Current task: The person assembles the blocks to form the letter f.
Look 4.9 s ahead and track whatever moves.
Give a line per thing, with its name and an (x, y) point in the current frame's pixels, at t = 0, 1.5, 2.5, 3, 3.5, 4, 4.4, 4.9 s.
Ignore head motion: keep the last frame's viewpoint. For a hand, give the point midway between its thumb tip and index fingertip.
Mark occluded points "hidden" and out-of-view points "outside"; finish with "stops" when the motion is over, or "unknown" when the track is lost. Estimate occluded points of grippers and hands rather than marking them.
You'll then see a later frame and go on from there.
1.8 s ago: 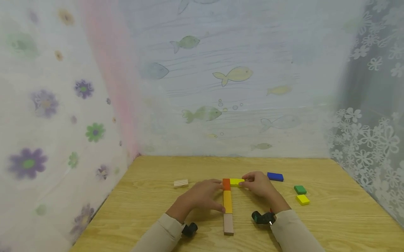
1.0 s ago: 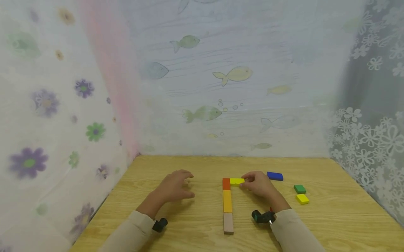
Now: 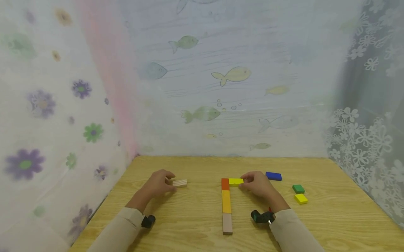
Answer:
pale striped wooden block: (180, 183) (184, 182) (204, 184) (209, 185) (213, 186) stops
left hand: (175, 183) (177, 182) (197, 183) (203, 185) (206, 186) stops

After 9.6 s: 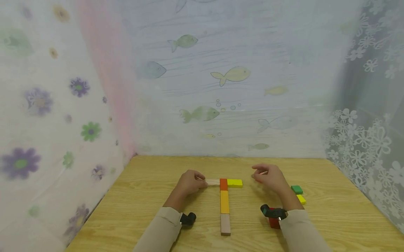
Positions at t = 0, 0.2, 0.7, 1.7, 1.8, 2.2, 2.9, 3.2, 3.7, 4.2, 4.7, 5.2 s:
long red block: (274, 222) (274, 222) (274, 222) (274, 222) (274, 222) (274, 217) (267, 202) (260, 187) (248, 177) (236, 170) (227, 169) (224, 171)
right hand: (250, 171) (253, 169) (256, 181) (272, 212) (273, 213) (273, 216) (265, 200) (259, 190) (247, 177) (234, 170) (224, 169) (222, 171)

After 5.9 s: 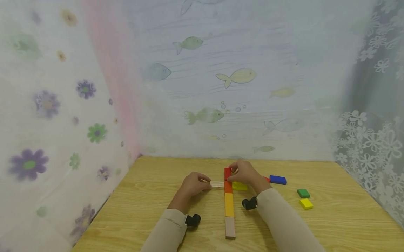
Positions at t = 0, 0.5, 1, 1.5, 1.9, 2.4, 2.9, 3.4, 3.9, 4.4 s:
right hand: (226, 174) (226, 174) (226, 175) (226, 174) (226, 175) (226, 175) (226, 175) (227, 174) (242, 171) (228, 173)

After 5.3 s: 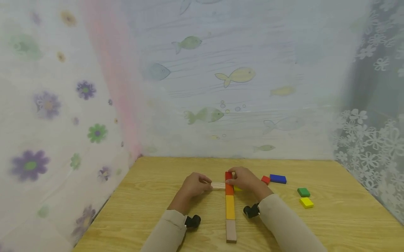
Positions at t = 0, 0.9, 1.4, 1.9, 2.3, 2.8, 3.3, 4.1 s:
dark orange block: (229, 190) (231, 195) stops
long amber yellow block: (230, 207) (231, 215) (231, 219) stops
beige wooden block: (231, 231) (232, 240) (232, 243) stops
right hand: (225, 177) (226, 182) (227, 184) (228, 181) (246, 170) (268, 167) (276, 176) (278, 178)

